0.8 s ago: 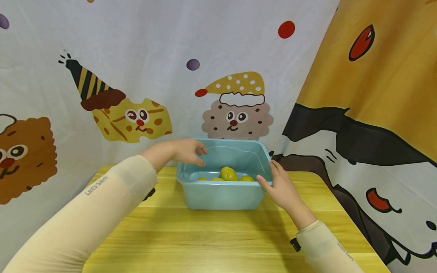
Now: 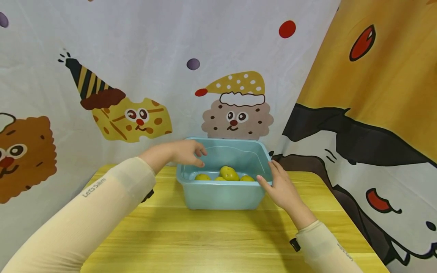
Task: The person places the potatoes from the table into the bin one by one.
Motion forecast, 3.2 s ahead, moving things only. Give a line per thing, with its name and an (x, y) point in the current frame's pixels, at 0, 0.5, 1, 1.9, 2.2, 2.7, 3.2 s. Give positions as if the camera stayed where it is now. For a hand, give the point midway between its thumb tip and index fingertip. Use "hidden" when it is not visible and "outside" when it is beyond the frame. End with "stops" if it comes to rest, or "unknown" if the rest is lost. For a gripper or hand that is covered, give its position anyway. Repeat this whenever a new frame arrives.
left hand: (207, 162) (207, 163) (206, 166) (202, 166) (199, 166) (194, 165) (188, 164)

